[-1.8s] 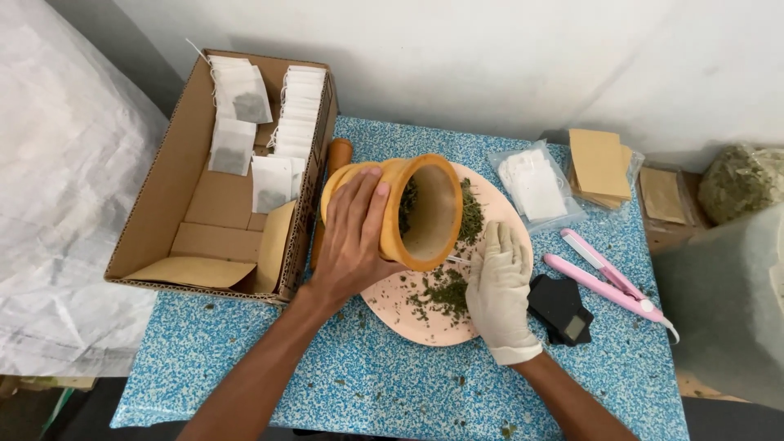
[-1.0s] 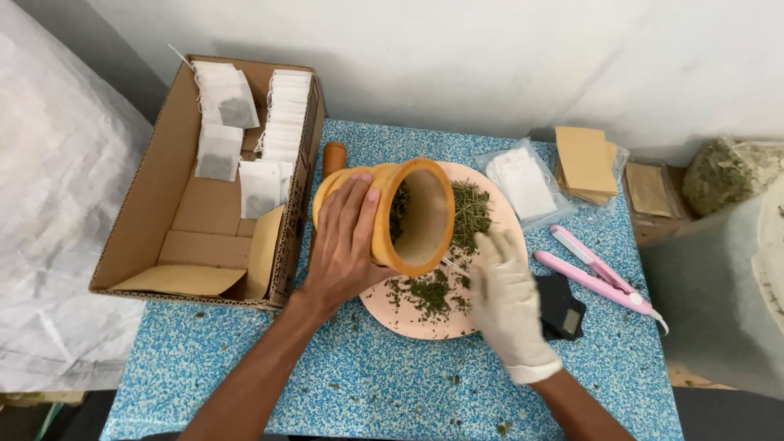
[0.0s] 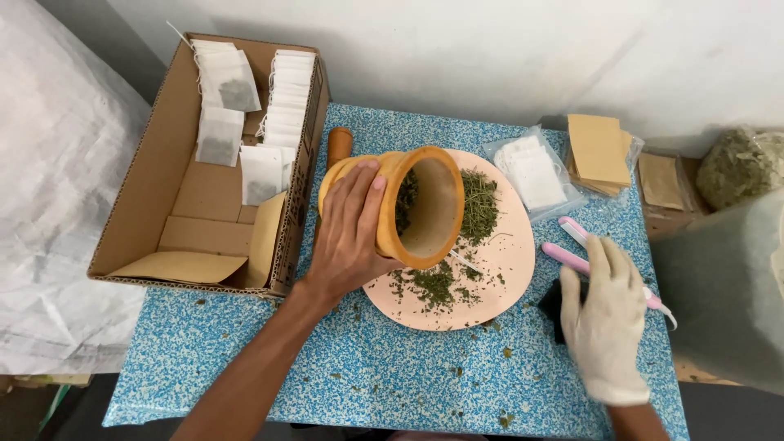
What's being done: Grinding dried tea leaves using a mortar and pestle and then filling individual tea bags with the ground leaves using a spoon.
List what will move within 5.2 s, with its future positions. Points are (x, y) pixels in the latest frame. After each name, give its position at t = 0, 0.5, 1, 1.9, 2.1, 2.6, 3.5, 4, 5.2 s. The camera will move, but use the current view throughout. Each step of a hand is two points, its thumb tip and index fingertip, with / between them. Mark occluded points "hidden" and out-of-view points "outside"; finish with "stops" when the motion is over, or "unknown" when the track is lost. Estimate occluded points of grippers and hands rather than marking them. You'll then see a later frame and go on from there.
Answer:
white plastic spoon: (464, 260) (464, 260) (470, 248) (480, 228) (497, 242) (463, 216) (436, 272) (477, 275) (419, 257)
black digital pocket scale: (554, 309) (575, 289) stops
clear plastic pack of empty white tea bags: (533, 173) (523, 153) stops
ground green tea leaves: (405, 202) (407, 201) (406, 197) (406, 197) (404, 199) (408, 204) (415, 214) stops
left hand: (432, 253)/(382, 184) (430, 252)/(385, 177) (429, 250)/(385, 174) (418, 231)/(392, 179) (416, 229)/(387, 184) (429, 248)/(422, 201) (427, 245)/(396, 181) (429, 245)/(391, 186) (427, 245)/(393, 178)
right hand: (566, 267)/(590, 238) (529, 190)/(522, 165) (432, 248)/(443, 244) (498, 253)/(496, 240) (520, 268)/(523, 268) (474, 245)/(470, 229) (460, 288)/(446, 282) (513, 300)/(494, 282) (441, 271)/(436, 271)

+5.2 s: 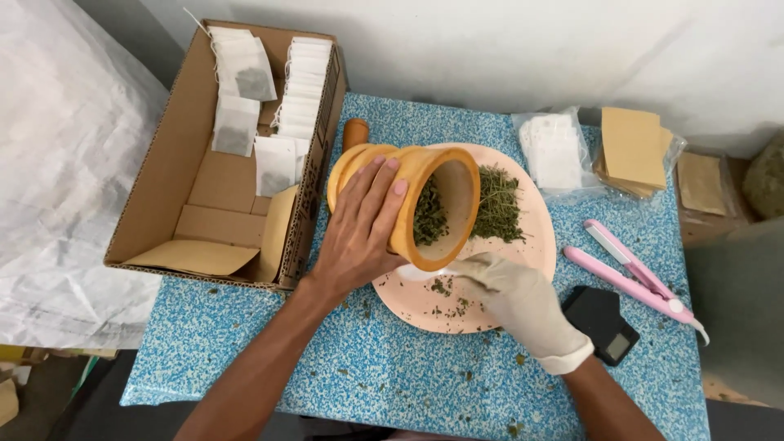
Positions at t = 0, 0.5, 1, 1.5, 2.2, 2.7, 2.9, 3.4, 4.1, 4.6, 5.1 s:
wooden mortar: (408, 203) (407, 205) (430, 223) (434, 227) (419, 215) (417, 211) (420, 215) (415, 211) (427, 220) stops
white plastic spoon: (431, 272) (477, 244) (476, 233) (473, 241) (469, 253) (466, 253) (478, 224) (481, 223) (468, 235) (463, 240) (461, 241)
ground green tea leaves: (429, 216) (429, 217) (450, 253) (449, 264) (448, 276) (453, 279) (459, 273) (460, 272) (461, 275) stops
left hand: (443, 251)/(408, 182) (441, 245)/(409, 184) (452, 265)/(428, 214) (444, 275)/(463, 239) (435, 251)/(450, 222) (431, 245)/(450, 223) (430, 248)/(452, 226) (427, 241)/(447, 221) (437, 257)/(452, 228) stops
right hand: (456, 276)/(451, 275) (491, 250)/(506, 252) (494, 236)/(483, 240) (491, 261)/(488, 244) (509, 269)/(508, 248) (505, 267)/(490, 254) (500, 254)/(491, 232) (512, 253)/(506, 227) (491, 254)/(484, 235) (493, 261)/(478, 247) (488, 263)/(482, 237)

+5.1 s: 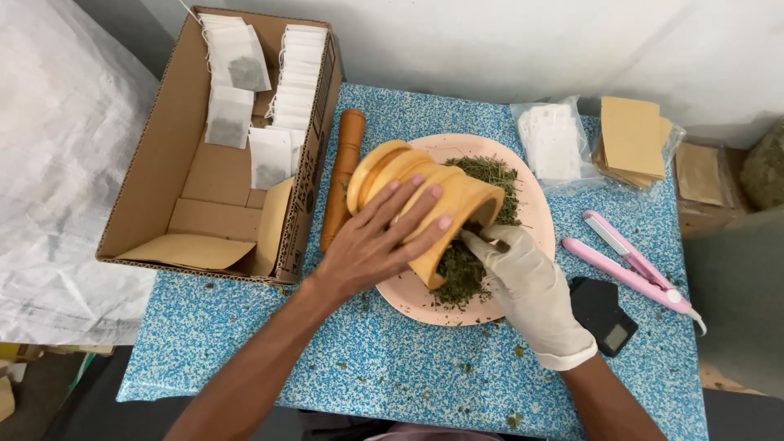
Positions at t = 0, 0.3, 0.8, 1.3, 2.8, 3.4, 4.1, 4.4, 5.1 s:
wooden mortar: (425, 209) (408, 195) (429, 210) (418, 204) (423, 209) (425, 210) (423, 209) (421, 207) (417, 204)
left hand: (435, 247)/(453, 221) (423, 236)/(436, 206) (432, 234)/(457, 233) (427, 232)/(446, 225) (437, 266)/(430, 208) (432, 254)/(454, 226) (432, 242)/(458, 236) (431, 245)/(455, 231) (428, 236)/(448, 232)
right hand: (488, 255)/(482, 228) (492, 255)/(479, 236) (485, 255)/(485, 230) (501, 255)/(484, 233) (503, 258)/(502, 238) (497, 259)/(492, 232) (508, 260)/(480, 236) (507, 258)/(479, 241) (510, 251)/(491, 229)

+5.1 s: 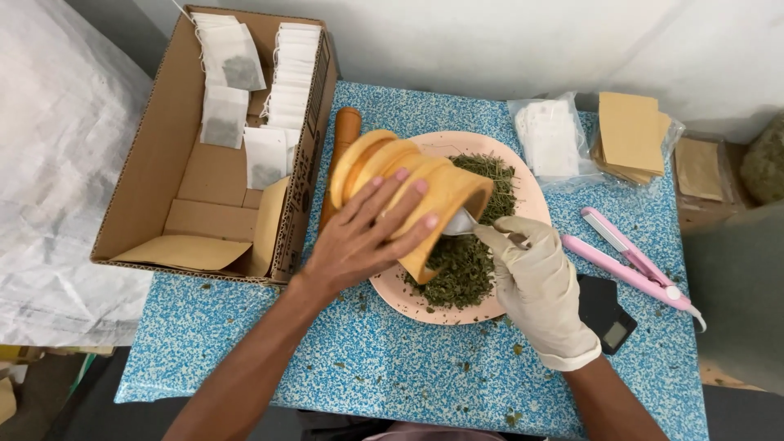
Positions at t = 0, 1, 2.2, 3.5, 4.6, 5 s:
wooden mortar: (410, 200) (413, 202) (402, 192) (396, 185) (424, 147) (385, 75)
white plastic spoon: (468, 224) (476, 218) (475, 229) (464, 247) (484, 222) (477, 221)
left hand: (423, 233)/(441, 227) (426, 232)/(449, 228) (420, 234)/(434, 212) (414, 218)/(424, 197) (454, 203)/(346, 115) (436, 112)/(319, 34)
right hand: (505, 247)/(485, 225) (510, 237)/(489, 222) (499, 245)/(501, 236) (487, 249)/(486, 248) (506, 224)/(511, 226) (495, 234)/(498, 230)

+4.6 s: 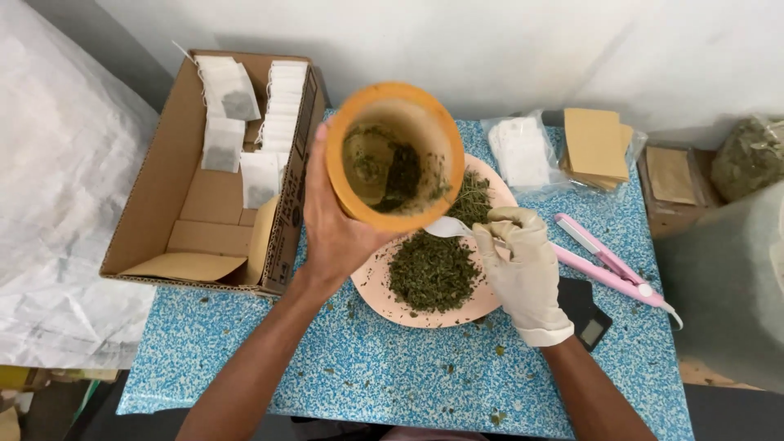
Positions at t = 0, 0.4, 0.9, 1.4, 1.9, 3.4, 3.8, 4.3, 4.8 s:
wooden mortar: (392, 162) (358, 102) (383, 90) (375, 95) (374, 104) stops
white plastic spoon: (458, 229) (452, 228) (451, 234) (454, 226) (469, 223) (420, 235) (458, 248) (444, 263) (456, 274)
ground green tea leaves: (432, 272) (432, 272) (432, 272) (432, 272) (432, 272) (420, 272) (416, 267) (418, 266) (422, 267)
left hand: (423, 210)/(317, 135) (402, 131)/(298, 70) (420, 106)/(332, 60) (415, 119)/(331, 72) (405, 162)/(336, 123) (378, 211)/(373, 191) stops
right hand: (477, 230)/(484, 232) (469, 239)/(472, 236) (462, 246)/(467, 240) (464, 246)/(467, 233) (496, 245)/(492, 235) (446, 247)/(438, 245) (491, 264)/(478, 249) (469, 276)/(457, 262) (486, 287)/(475, 276)

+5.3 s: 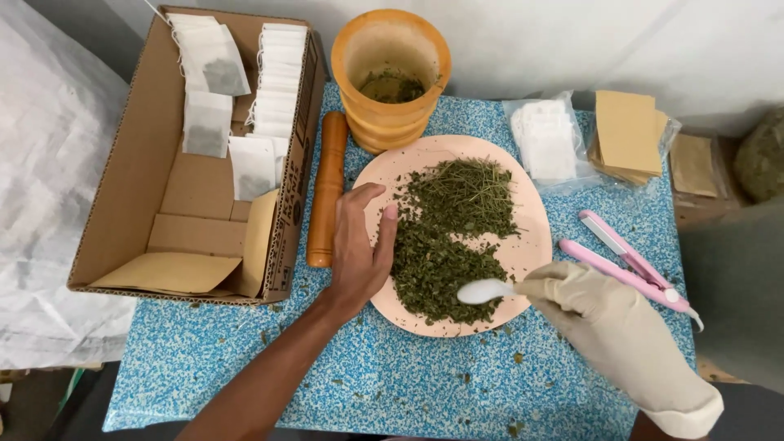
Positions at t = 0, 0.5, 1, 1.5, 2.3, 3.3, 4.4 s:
white plastic spoon: (495, 290) (484, 309) (489, 297) (510, 245) (476, 226) (485, 220) (446, 212)
right hand: (532, 302)/(513, 293) (523, 319)/(505, 303) (528, 311)/(509, 289) (540, 271)/(536, 251) (502, 242)/(496, 231) (519, 237)/(511, 226) (474, 231)/(472, 217)

